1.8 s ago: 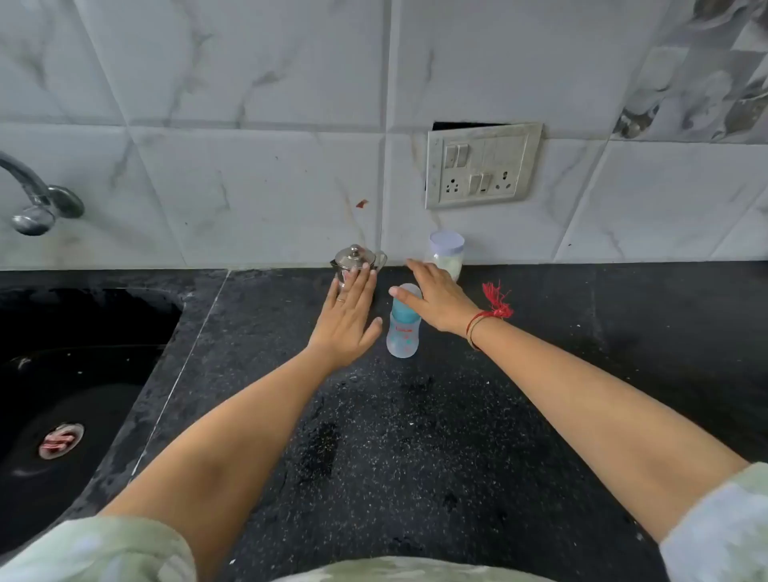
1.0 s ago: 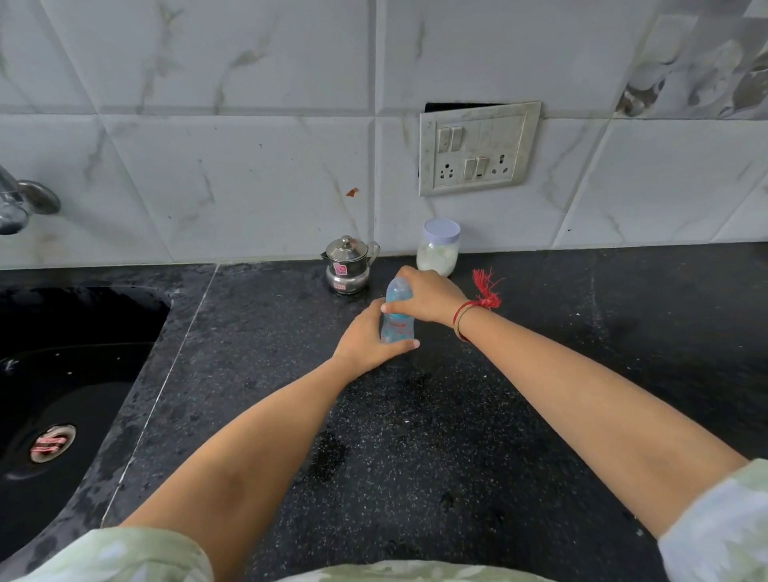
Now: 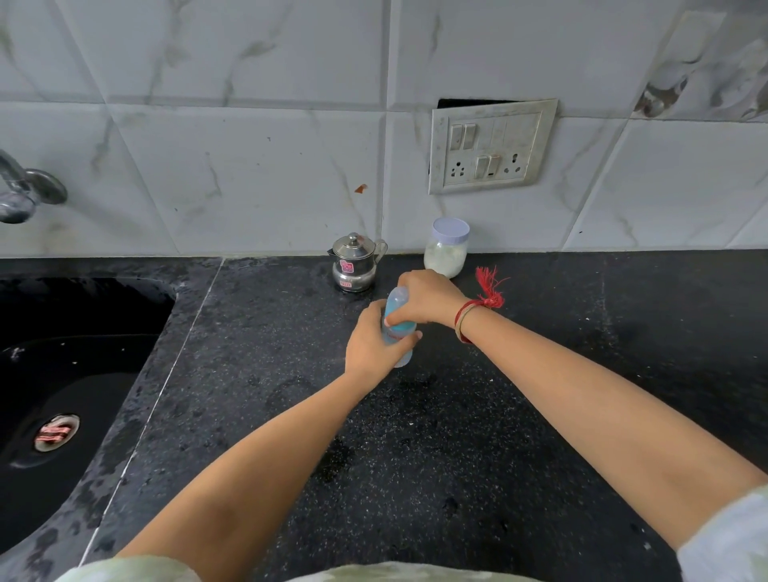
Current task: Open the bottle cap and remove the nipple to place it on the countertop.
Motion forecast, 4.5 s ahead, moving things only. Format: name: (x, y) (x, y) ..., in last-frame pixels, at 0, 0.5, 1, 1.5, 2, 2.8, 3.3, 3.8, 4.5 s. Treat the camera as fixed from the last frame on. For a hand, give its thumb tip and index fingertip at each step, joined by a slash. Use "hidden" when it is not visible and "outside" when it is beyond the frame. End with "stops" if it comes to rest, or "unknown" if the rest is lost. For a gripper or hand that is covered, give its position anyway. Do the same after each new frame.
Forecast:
clear baby bottle: (401, 347) (405, 358) (408, 363) (406, 366) (403, 364) (406, 364) (405, 369) stops
translucent bottle cap: (398, 300) (400, 304) (409, 311) (417, 317) (479, 320) (528, 357) stops
left hand: (419, 333)/(397, 312) (422, 333)/(405, 320) (427, 340)/(415, 327) (430, 348)/(416, 327) (424, 353)/(413, 327) (426, 353)/(411, 328) (423, 360)/(411, 332) (425, 360)/(409, 334) (415, 359)/(407, 340)
right hand: (384, 320)/(400, 299) (380, 318)/(409, 303) (392, 325)/(419, 317) (413, 339)/(408, 318) (466, 321)/(473, 298) (511, 375)/(535, 318) (379, 352)/(401, 324) (391, 350)/(406, 330) (377, 347)/(401, 334)

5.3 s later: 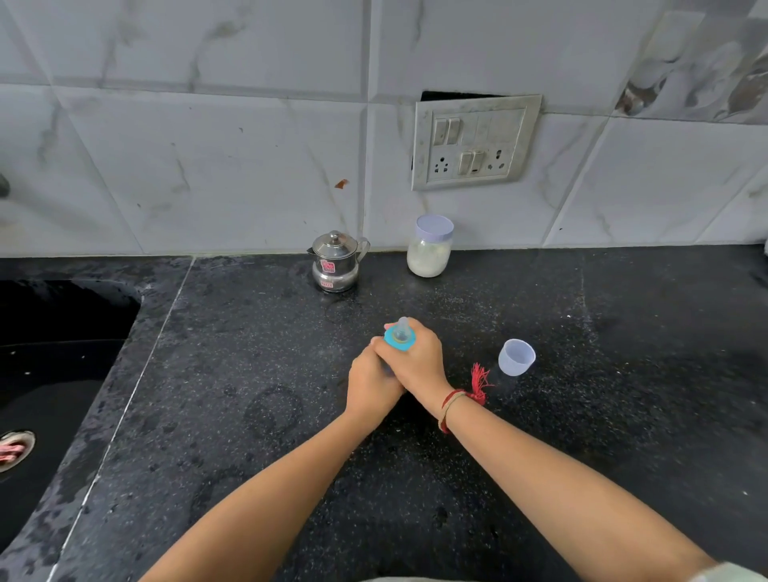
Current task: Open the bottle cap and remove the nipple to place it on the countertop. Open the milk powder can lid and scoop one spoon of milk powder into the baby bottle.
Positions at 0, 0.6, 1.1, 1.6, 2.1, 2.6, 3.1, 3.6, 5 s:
clear baby bottle: (390, 370) (417, 383) (414, 378) (415, 378) (405, 373) (406, 376) (388, 372) (385, 365) (385, 365)
bottle nipple with blue ring: (400, 336) (420, 334) (422, 347) (427, 337) (541, 318) (528, 347) (520, 349) stops
clear milk powder jar: (428, 254) (428, 254) (428, 254) (428, 254) (428, 254) (428, 254) (428, 254) (428, 254) (408, 262)
lavender jar lid: (434, 227) (434, 227) (434, 227) (434, 227) (434, 227) (434, 227) (434, 227) (434, 227) (413, 208)
left hand: (411, 368)/(401, 350) (435, 379)/(426, 353) (429, 374)/(415, 342) (430, 381)/(417, 353) (420, 376)/(399, 352) (419, 384)/(404, 352) (405, 381)/(385, 349) (385, 355)/(357, 299) (458, 287)/(379, 206)
right hand: (372, 342)/(384, 335) (395, 363)/(419, 328) (390, 346)/(435, 342) (441, 326)/(404, 329) (523, 330)/(532, 290) (515, 362)/(517, 321) (497, 357)/(508, 305) (434, 277)/(457, 248) (379, 221)/(411, 204)

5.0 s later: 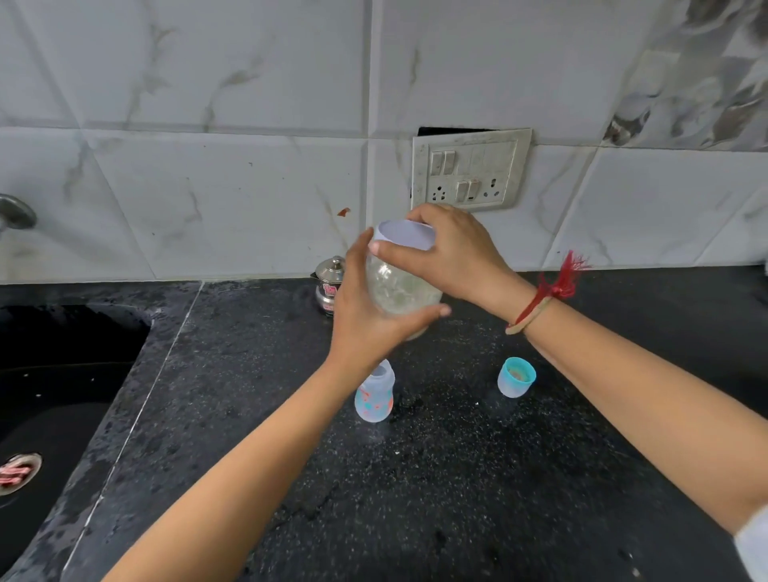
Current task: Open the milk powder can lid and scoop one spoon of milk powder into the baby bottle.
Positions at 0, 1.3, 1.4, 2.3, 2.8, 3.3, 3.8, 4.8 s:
clear milk powder jar: (403, 286) (439, 396) (437, 399) (412, 418) (417, 424) (418, 447) (414, 442) (404, 431)
lavender jar lid: (406, 236) (450, 350) (462, 354) (496, 427) (491, 439) stops
left hand: (449, 310)/(375, 234) (455, 420)/(444, 339) (453, 424)/(441, 345) (433, 457)/(423, 369) (438, 479)/(421, 382) (446, 496)/(422, 394) (445, 481)/(412, 389) (435, 477)/(400, 390)
right hand: (373, 249)/(405, 232) (427, 388)/(398, 325) (448, 383)/(400, 327) (474, 445)/(506, 412) (501, 395)/(504, 374) (426, 452)/(424, 428) (441, 416)/(428, 407) (437, 418)/(427, 416)

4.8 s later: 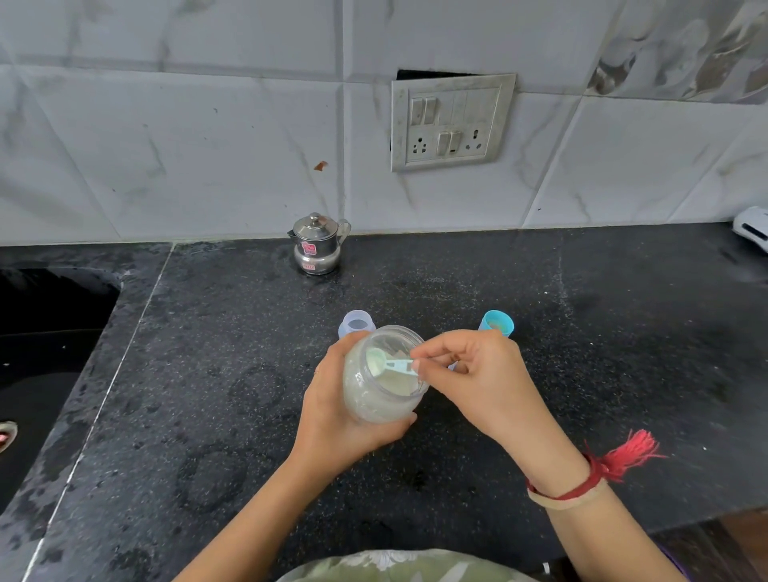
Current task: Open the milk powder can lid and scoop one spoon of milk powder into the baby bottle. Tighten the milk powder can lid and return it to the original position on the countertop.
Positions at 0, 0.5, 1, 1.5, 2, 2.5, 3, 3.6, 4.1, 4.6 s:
clear milk powder jar: (385, 377) (346, 386) (325, 391) (328, 389) (367, 388) (400, 404) (393, 394) (396, 390) (387, 383) (393, 393)
lavender jar lid: (468, 370) (468, 370) (468, 370) (468, 370) (468, 370) (468, 370) (474, 372) (451, 302) (392, 342) (398, 362)
small light-blue scoop: (391, 364) (395, 295) (368, 313) (374, 307) (375, 376) (400, 394) (402, 383) (404, 381) hidden hidden
left hand: (415, 418)/(381, 336) (383, 427)/(336, 351) (364, 430)/(311, 357) (367, 429)/(317, 356) (399, 433)/(357, 351) (429, 451)/(395, 363) (425, 445)/(393, 358) (426, 436)/(387, 357) (422, 419)/(376, 343) (426, 426)/(386, 348)
right hand: (417, 363)/(407, 360) (426, 298)/(419, 293) (390, 321)/(387, 323) (398, 315)/(391, 309) (387, 361)/(381, 365) (407, 382)/(399, 376) (453, 393)/(477, 358) (432, 320)/(445, 267) (393, 381)/(418, 349) (401, 396)/(369, 326)

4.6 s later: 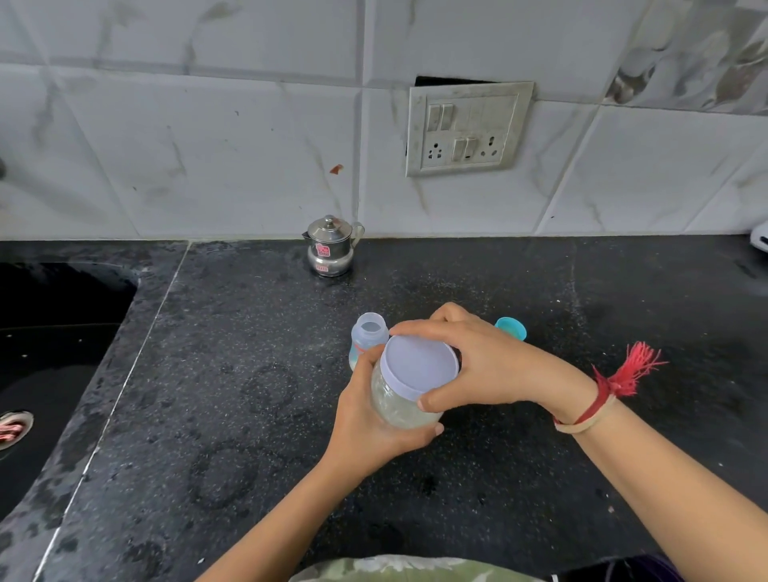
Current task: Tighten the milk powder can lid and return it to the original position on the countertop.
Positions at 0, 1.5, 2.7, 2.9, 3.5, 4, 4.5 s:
clear milk powder jar: (407, 396) (413, 411) (424, 405) (419, 402) (424, 403) (417, 398) (429, 398)
lavender jar lid: (420, 365) (432, 383) (435, 377) (430, 376) (438, 375) (423, 364) (438, 360)
left hand: (439, 430)/(401, 351) (442, 448)/(409, 363) (452, 440)/(416, 360) (449, 435)/(411, 355) (453, 438)/(418, 356) (442, 431)/(414, 351) (462, 437)/(428, 355)
right hand: (416, 400)/(385, 328) (443, 421)/(391, 364) (391, 367)/(466, 361) (444, 424)/(389, 353) (436, 411)/(403, 354) (407, 403)/(392, 333) (417, 392)/(416, 341)

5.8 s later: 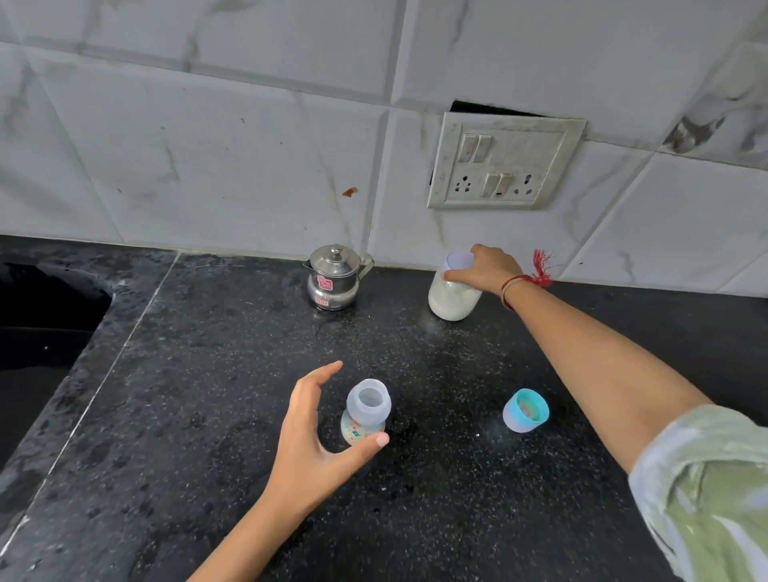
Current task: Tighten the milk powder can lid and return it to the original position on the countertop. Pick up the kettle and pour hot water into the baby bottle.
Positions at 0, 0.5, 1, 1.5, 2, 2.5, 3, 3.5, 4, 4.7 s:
small steel kettle: (334, 278) (334, 278) (334, 278) (334, 277) (338, 280) (385, 320) (434, 386) (426, 382) (425, 376) (423, 374)
left hand: (385, 436)/(347, 364) (397, 444)/(356, 367) (406, 436)/(363, 367) (400, 437)/(365, 376) (389, 428)/(366, 384) (384, 439)/(370, 399) (382, 443)/(370, 399) (380, 442)/(367, 395) stops
right hand: (444, 273)/(470, 263) (422, 263)/(459, 226) (367, 250)/(362, 257) (369, 257)/(368, 265) (357, 248)/(357, 251) (401, 283)/(409, 286) (446, 324)/(460, 336) (437, 317)/(454, 346) (436, 305)/(453, 343) (437, 304)/(456, 342)

